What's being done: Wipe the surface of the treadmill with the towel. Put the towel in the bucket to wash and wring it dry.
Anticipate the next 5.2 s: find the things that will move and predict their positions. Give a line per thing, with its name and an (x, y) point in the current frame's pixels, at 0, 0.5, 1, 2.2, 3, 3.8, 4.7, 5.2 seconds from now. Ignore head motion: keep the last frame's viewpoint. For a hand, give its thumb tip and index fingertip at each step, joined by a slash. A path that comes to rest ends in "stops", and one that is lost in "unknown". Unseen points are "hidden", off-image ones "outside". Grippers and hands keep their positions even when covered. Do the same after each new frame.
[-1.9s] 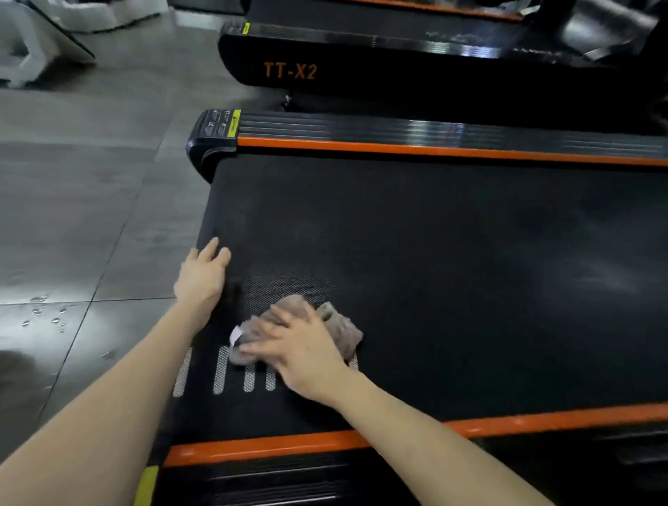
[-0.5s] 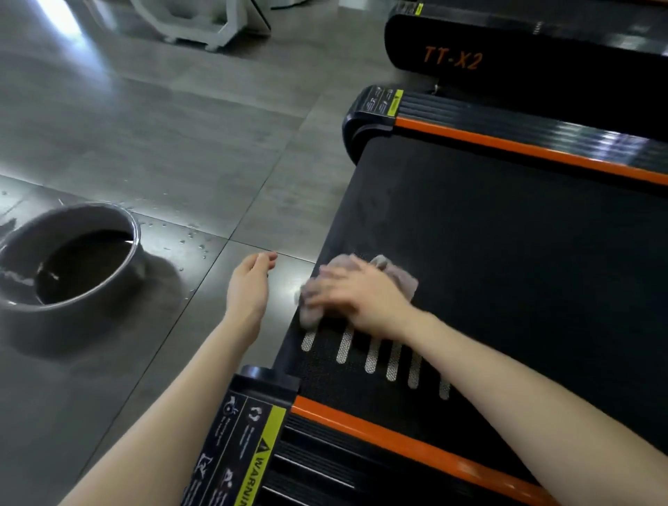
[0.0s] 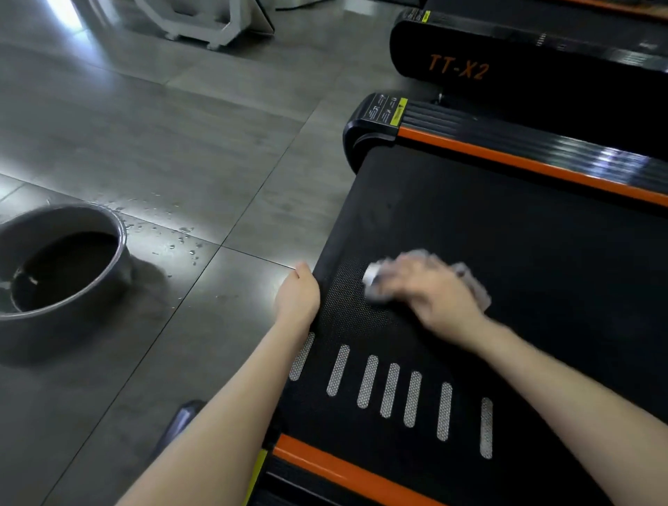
gray towel: (426, 282) (424, 195) (479, 236) (488, 180) (516, 380) outside (220, 297) (74, 256)
left hand: (295, 264)/(315, 281) (335, 261)/(320, 278) (326, 256)/(316, 270) (348, 224)/(336, 225) (437, 265)/(436, 250) (485, 318)/(489, 287) (78, 198)/(60, 145) outside
right hand: (400, 290)/(371, 284) (391, 189)/(384, 180) (447, 233)/(437, 223) (460, 173)/(453, 165) (477, 388)/(451, 367) outside (224, 300)/(211, 294) (69, 217)/(69, 206)

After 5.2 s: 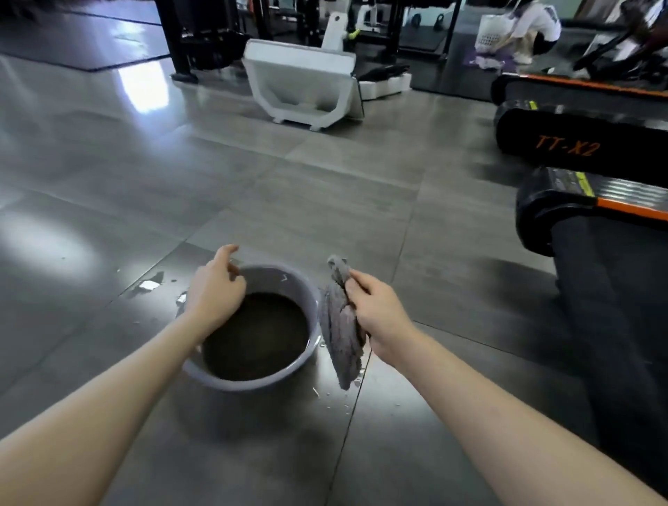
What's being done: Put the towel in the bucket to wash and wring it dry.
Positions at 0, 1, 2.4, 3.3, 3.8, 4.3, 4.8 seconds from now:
gray towel: (341, 321) (255, 331) (243, 330) (246, 327) (245, 317) (250, 308) (248, 314)
left hand: (237, 275)/(235, 243) (192, 300)/(202, 284) (248, 274)/(258, 291) (236, 280)/(245, 281) (252, 283)/(264, 310) (250, 281)/(245, 298) (258, 276)/(252, 279)
right hand: (346, 280)/(335, 269) (265, 363)/(266, 355) (242, 295)/(248, 317) (267, 351)/(259, 312) (242, 322)/(241, 293) (269, 298)/(253, 308) (261, 302)/(244, 303)

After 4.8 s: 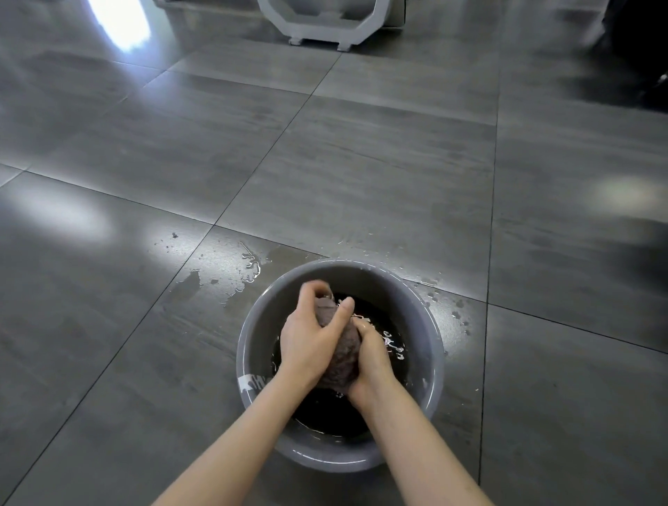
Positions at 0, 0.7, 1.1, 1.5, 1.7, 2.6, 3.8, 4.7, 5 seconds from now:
gray towel: (337, 344) (335, 337) (328, 344) (336, 349) (334, 345) (325, 339) (329, 338) (330, 308) (338, 295)
left hand: (350, 296)/(338, 296) (313, 276)/(332, 313) (308, 293)/(312, 327) (307, 291)/(329, 310) (320, 293)/(335, 289) (303, 297)/(317, 327) (323, 288)/(322, 315) (352, 290)/(319, 281) (348, 276)/(328, 265)
right hand: (346, 319)/(322, 321) (376, 312)/(348, 328) (354, 318)/(340, 337) (364, 312)/(314, 328) (341, 315)/(337, 321) (340, 310)/(333, 339) (342, 298)/(333, 322) (362, 281)/(359, 289) (358, 294)/(353, 294)

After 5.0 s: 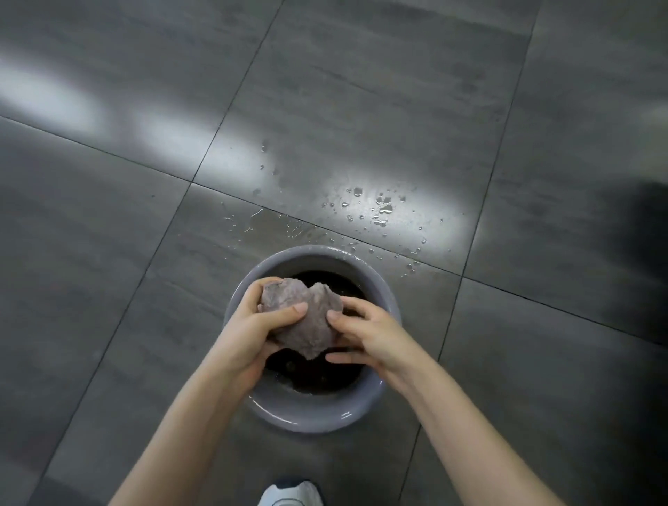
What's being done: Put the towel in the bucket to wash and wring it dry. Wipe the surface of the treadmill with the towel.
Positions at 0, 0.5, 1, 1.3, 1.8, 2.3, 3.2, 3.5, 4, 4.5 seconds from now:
gray towel: (303, 316) (270, 357) hidden hidden hidden hidden outside outside outside outside
left hand: (307, 311)/(294, 284) (243, 317)/(204, 278) unknown
right hand: (322, 313)/(321, 302) (327, 368)/(375, 359) unknown

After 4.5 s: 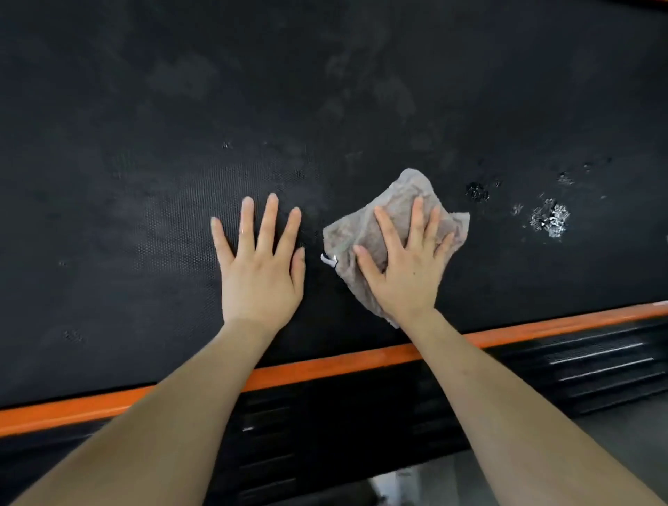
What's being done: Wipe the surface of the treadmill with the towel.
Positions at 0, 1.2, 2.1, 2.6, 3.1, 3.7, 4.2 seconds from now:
gray towel: (392, 245) (387, 238) (637, 260) outside outside outside outside
left hand: (299, 249)/(291, 215) (304, 251)/(290, 210) (551, 244)/(558, 213) (605, 204)/(602, 174) (627, 206)/(606, 167) (627, 207)/(605, 169) (606, 193)/(595, 163)
right hand: (357, 246)/(379, 210) (365, 247)/(360, 214) (642, 256)/(652, 235) outside (659, 184)/(660, 165) (667, 185)/outside outside

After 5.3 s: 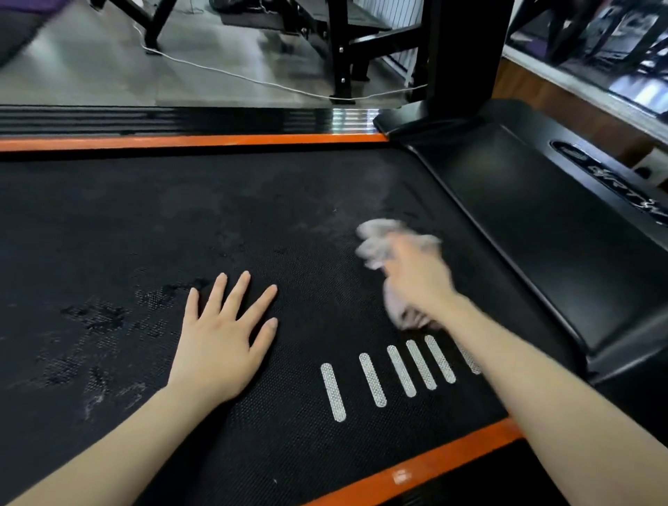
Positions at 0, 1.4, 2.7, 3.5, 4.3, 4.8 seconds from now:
gray towel: (400, 269) (356, 284) (289, 250) (289, 176) (403, 295) (412, 239)
left hand: (270, 320)/(272, 277) (284, 245)/(267, 218) (226, 212)/(216, 191) (227, 211)/(218, 190) (227, 212)/(217, 193) (334, 213)/(324, 191)
right hand: (388, 263)/(385, 250) (330, 288)/(325, 251) (265, 250)/(264, 231) (269, 165)/(284, 170) (385, 288)/(376, 255) (394, 223)/(405, 204)

